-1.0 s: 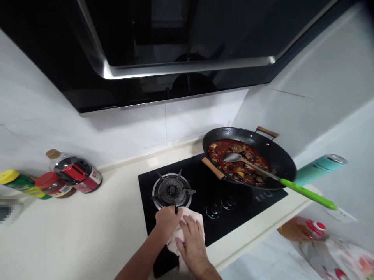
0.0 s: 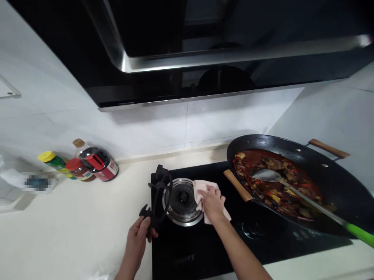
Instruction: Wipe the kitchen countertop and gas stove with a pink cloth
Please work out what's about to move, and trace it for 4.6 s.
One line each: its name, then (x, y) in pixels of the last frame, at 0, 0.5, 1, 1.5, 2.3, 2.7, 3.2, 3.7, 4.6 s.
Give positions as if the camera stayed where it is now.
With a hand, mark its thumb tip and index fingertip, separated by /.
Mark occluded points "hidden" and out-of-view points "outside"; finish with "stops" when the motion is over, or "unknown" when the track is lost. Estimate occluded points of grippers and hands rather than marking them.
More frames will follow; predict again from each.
pink cloth: (210, 200) (198, 182) (192, 178) (173, 181) (171, 225) (202, 224) (193, 185) (171, 192) (196, 232)
black burner grate: (157, 200) (135, 219) (140, 222) (141, 224) (139, 224) (143, 227) (146, 232) (148, 229) (157, 211)
left hand: (152, 216)/(151, 227) (125, 249)/(128, 263) (131, 253)/(134, 267) (130, 254)/(134, 270) (126, 256)/(130, 273) (130, 258)/(135, 273) (134, 262)/(138, 279) (137, 257)/(141, 275) (150, 229)/(148, 243)
right hand: (204, 198)/(198, 192) (181, 180)/(184, 177) (169, 181)/(174, 184) (160, 185)/(163, 186) (167, 233)/(163, 225) (201, 225)/(201, 219) (191, 180)/(192, 173) (160, 197)/(159, 193) (189, 229)/(188, 223)

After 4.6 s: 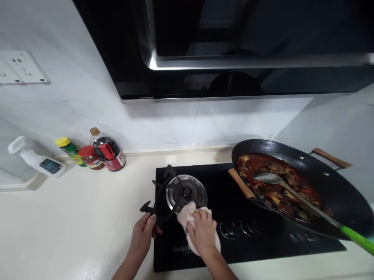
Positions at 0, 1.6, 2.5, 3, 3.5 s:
pink cloth: (198, 224) (228, 199) (219, 208) (211, 216) (194, 238)
black burner grate: (164, 199) (187, 193) stops
left hand: (158, 213)/(155, 226) (184, 212)/(184, 220) (164, 226)/(162, 233) (148, 239)/(148, 246) (130, 253)/(130, 257)
right hand: (190, 221)/(190, 215) (225, 195)/(228, 188) (215, 209)/(221, 200) (209, 216)/(217, 213) (191, 235)/(200, 231)

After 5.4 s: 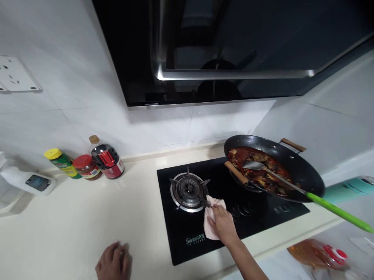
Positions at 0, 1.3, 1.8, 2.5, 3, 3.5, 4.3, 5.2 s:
pink cloth: (216, 217) (200, 259) (138, 267) (142, 244) (143, 251) (148, 198) (126, 224) (126, 267)
left hand: (125, 255)/(126, 249) (129, 258)/(129, 249) outside/(99, 272) outside outside/(77, 277) outside/(81, 270) outside/(81, 271) outside
right hand: (211, 217)/(212, 208) (192, 269)/(195, 252) outside/(129, 260) (164, 238)/(162, 227) (137, 269)/(136, 249) (144, 199)/(147, 187) (123, 235)/(119, 226) outside/(119, 266)

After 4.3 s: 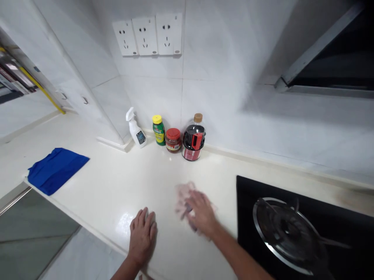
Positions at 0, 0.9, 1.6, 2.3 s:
pink cloth: (193, 205) (188, 244) (136, 247) (174, 265)
left hand: (153, 225)/(153, 214) (101, 245)/(106, 232) (104, 253)/(108, 241) (149, 243)/(154, 232)
right hand: (189, 213)/(186, 202) (174, 246)/(181, 236) (127, 259)/(125, 253) (165, 273)/(164, 262)

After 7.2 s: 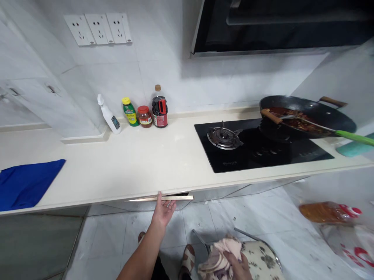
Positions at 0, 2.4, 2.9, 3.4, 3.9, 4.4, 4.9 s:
pink cloth: (221, 260) (177, 206) (190, 236) (196, 205) (201, 176) (171, 175) (169, 183)
left hand: (160, 192)/(164, 198) (165, 184)/(165, 184) (164, 185)/(163, 186) (163, 186)/(164, 187) (157, 202)/(158, 205) (149, 190)/(147, 194) (126, 189)/(123, 187)
right hand: (224, 255)/(229, 243) (177, 196)/(179, 190) (186, 226)/(187, 219) unknown

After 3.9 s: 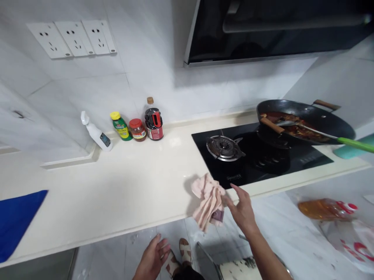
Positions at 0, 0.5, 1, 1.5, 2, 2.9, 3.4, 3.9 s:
pink cloth: (208, 201) (172, 198) (172, 209) (183, 164) (145, 211) (171, 154) (131, 163) (103, 222)
left hand: (160, 234)/(161, 236) (150, 227)/(148, 228) (122, 227)/(118, 224) (107, 213)/(100, 211) (104, 214)/(98, 212) (106, 217)/(100, 214) (106, 219)/(101, 215) (109, 223)/(101, 213)
right hand: (227, 199)/(231, 189) (166, 210)/(164, 196) (173, 224)/(166, 211) (177, 162)/(179, 156) (144, 219)/(137, 208) (165, 153)/(167, 147) (124, 168)/(124, 160) (102, 229)/(91, 219)

